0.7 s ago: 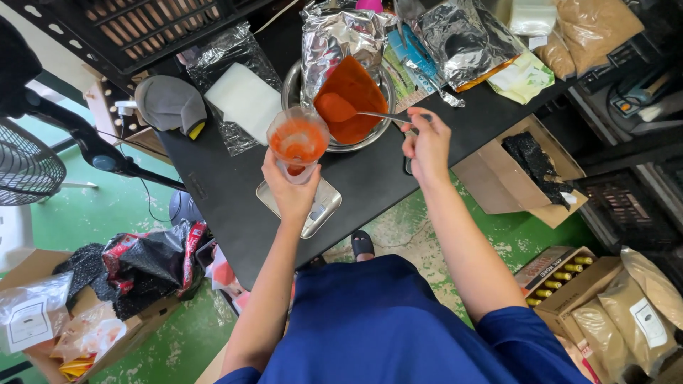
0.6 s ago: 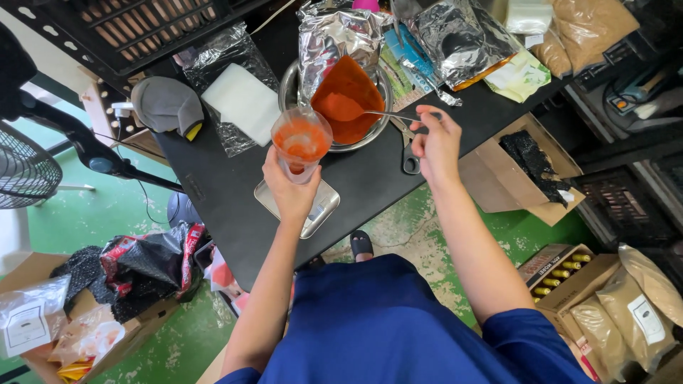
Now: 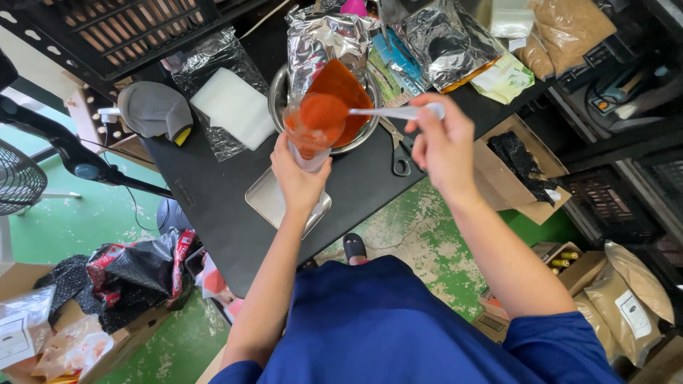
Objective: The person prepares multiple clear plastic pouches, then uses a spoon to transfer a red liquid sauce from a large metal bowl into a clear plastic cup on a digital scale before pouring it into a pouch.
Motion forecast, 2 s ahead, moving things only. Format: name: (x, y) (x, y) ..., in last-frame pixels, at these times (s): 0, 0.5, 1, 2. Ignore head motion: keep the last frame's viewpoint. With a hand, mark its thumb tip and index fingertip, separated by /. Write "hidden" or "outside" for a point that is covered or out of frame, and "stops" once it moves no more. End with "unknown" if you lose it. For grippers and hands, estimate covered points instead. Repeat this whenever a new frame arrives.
metal spoon: (365, 111) (341, 160) (365, 104) (377, 100)
clear plastic funnel cup with pouch: (309, 132) (303, 138) (265, 135) (296, 138)
left hand: (329, 163)/(288, 131) (325, 159)/(276, 134) (300, 160)/(248, 141) (314, 169)/(274, 140)
right hand: (425, 110)/(413, 101) (381, 179)/(368, 178) (361, 116)/(357, 111) (438, 97)/(428, 90)

